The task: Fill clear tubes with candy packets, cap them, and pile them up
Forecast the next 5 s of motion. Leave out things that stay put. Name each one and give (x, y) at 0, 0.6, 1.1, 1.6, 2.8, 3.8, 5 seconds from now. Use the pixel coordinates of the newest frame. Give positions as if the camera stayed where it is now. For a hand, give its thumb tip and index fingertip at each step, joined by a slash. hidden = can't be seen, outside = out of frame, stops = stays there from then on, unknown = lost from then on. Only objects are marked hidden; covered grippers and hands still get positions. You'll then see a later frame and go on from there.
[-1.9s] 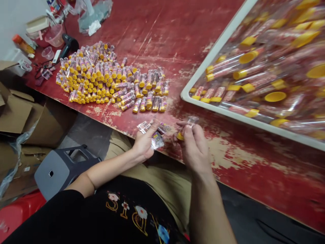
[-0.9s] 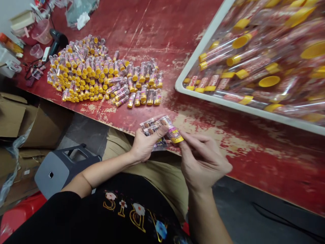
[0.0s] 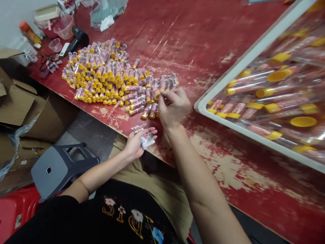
stack of printed plastic packets: (144, 138) (160, 138) (154, 134) (159, 142) (168, 152) (138, 104) (130, 137)
clear tube with yellow cap: hidden hidden (244, 113) (195, 152) (183, 153) (150, 88) hidden
left hand: (148, 129)/(146, 125) (178, 127)/(164, 130) (172, 123)/(158, 127) (173, 124)/(164, 133) (192, 147)/(178, 145) (148, 88)/(151, 86) (137, 128)/(135, 127)
right hand: (160, 94)/(157, 94) (173, 135)/(174, 142) (258, 102)/(244, 93) (206, 153)/(206, 148) (184, 164)/(193, 154) (151, 86)/(147, 84) (140, 96)/(143, 72)

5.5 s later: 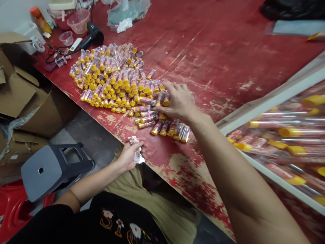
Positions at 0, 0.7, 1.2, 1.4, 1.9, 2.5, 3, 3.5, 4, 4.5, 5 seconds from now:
stack of printed plastic packets: (137, 150) (155, 141) (173, 162) (176, 163) (171, 162) (171, 165) (171, 165) (172, 164) (169, 161) (144, 148) (157, 156)
clear tube with yellow cap: hidden (175, 139) (199, 167) (202, 170) (195, 168) (194, 173) (197, 174) (198, 173) (194, 169) (164, 99) hidden
left hand: (145, 142)/(144, 139) (179, 127)/(172, 127) (217, 164)/(192, 141) (217, 164)/(196, 144) (208, 158)/(193, 147) (210, 164)/(199, 152) (211, 167)/(196, 155) (206, 164)/(199, 153) (201, 160)/(193, 150) (148, 140)/(149, 132) (170, 147)/(168, 148)
right hand: (152, 109)/(160, 84) (169, 156)/(183, 129) (195, 173)/(215, 174) (204, 176)/(217, 174) (196, 173)/(193, 165) (195, 181)/(204, 175) (197, 181)/(204, 171) (200, 184)/(206, 177) (196, 181)/(203, 176) (161, 97)/(158, 94) (256, 116)/(260, 109)

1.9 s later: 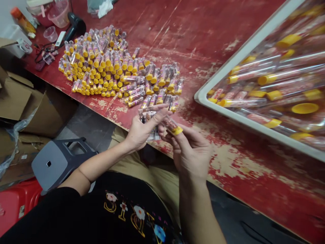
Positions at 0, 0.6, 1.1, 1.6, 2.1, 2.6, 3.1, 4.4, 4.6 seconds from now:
stack of printed plastic packets: (151, 124) (152, 127) (152, 127) (153, 127) (152, 126) (133, 123) (145, 127) (156, 144) (157, 144)
clear tube with yellow cap: (172, 125) (171, 129) (175, 130) (176, 130) (173, 127) (148, 75) hidden hidden hidden
clear tube with yellow cap: hidden hidden hidden hidden hidden hidden hidden (199, 150) (195, 156)
left hand: (175, 109)/(169, 108) (178, 115)/(175, 111) (179, 117)/(173, 114) (178, 117)/(176, 113) (175, 116)/(172, 112) (136, 114)/(136, 108) (155, 116)/(154, 118) (174, 129)/(164, 135) (173, 135)/(168, 135)
right hand: (174, 130)/(173, 125) (174, 137)/(180, 129) (176, 137)/(182, 128) (178, 138)/(182, 132) (176, 137)/(180, 131) (145, 74)/(142, 72) (235, 74)/(239, 65) (205, 153)/(212, 144) (202, 152)/(200, 144)

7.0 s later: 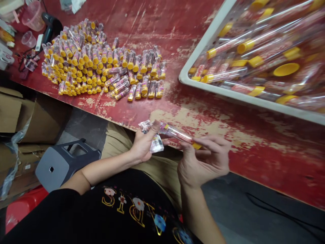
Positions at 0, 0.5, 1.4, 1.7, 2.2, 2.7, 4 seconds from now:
stack of printed plastic packets: (152, 136) (155, 135) (142, 127) (130, 123) (152, 116) (161, 124) (152, 132)
clear tube with yellow cap: (182, 137) (171, 130) (149, 89) hidden hidden hidden hidden
clear tube with yellow cap: hidden hidden hidden hidden (184, 111) (208, 120) (172, 130)
left hand: (168, 119)/(160, 125) (175, 127)/(167, 127) (145, 114)/(146, 114) (138, 113)/(137, 110) (167, 103)/(159, 103) (175, 103)/(162, 114) (172, 119)/(163, 123)
right hand: (180, 139)/(194, 140) (173, 144)/(181, 133) (152, 94)/(153, 93) (174, 76)/(167, 74) (165, 104)/(169, 109) (205, 118)/(186, 114) (177, 143)/(184, 130)

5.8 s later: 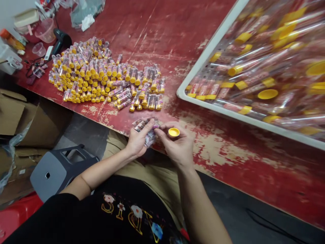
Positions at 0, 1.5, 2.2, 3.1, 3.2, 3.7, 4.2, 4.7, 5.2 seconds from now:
stack of printed plastic packets: (146, 131) (149, 140) (152, 144) (158, 151) (157, 149) (156, 144) (159, 148) (155, 147) (148, 138)
clear tube with yellow cap: (173, 134) (190, 150) (178, 146) (195, 148) (192, 147) (182, 145) (178, 140) (171, 136) (161, 124)
left hand: (159, 119)/(152, 121) (163, 118)/(154, 131) (167, 126)/(155, 134) (172, 129)/(163, 140) (170, 128)/(162, 140) (174, 130)/(165, 136) (185, 142)/(172, 149) (179, 141)/(167, 147) (164, 124)/(158, 133)
right hand: (154, 130)/(159, 131) (187, 155)/(201, 148) (173, 137)/(172, 142) (195, 147)/(209, 144) (196, 148)/(208, 143) (188, 155)/(193, 148) (172, 151)/(188, 139) (175, 148)/(179, 143) (168, 132)/(167, 126)

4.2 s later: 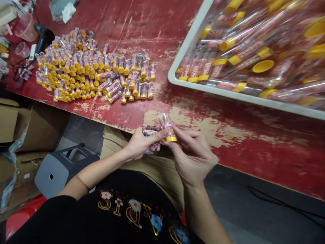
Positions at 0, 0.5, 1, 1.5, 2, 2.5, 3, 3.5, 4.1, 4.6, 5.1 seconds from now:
stack of printed plastic packets: (150, 139) (146, 138) (139, 130) (129, 123) (131, 119) (130, 119) (134, 126) (135, 124) (137, 128) (140, 127) (147, 125)
clear tube with yellow cap: (168, 128) (161, 125) (151, 114) hidden hidden hidden hidden hidden hidden hidden hidden
clear tube with yellow cap: hidden hidden hidden hidden hidden (172, 113) (173, 124) (182, 137) (182, 135) (168, 134) (181, 130)
left hand: (173, 129)/(164, 138) (168, 129)/(159, 136) (152, 113)/(149, 123) (137, 109)/(134, 105) (143, 102)/(138, 109) (140, 105)/(136, 106) (146, 112)/(138, 111) (152, 116)/(141, 106) (147, 113)/(141, 111) (157, 116)/(145, 114) (171, 118)/(153, 112)
right hand: (164, 140)/(178, 126) (167, 137)/(170, 131) (158, 121)/(157, 115) (135, 119)/(140, 119) (172, 86)/(172, 86) (165, 103)/(167, 97) (165, 125)/(165, 112) (171, 137)/(176, 126) (179, 135)/(182, 129) (170, 136)/(169, 131) (183, 129)/(172, 124)

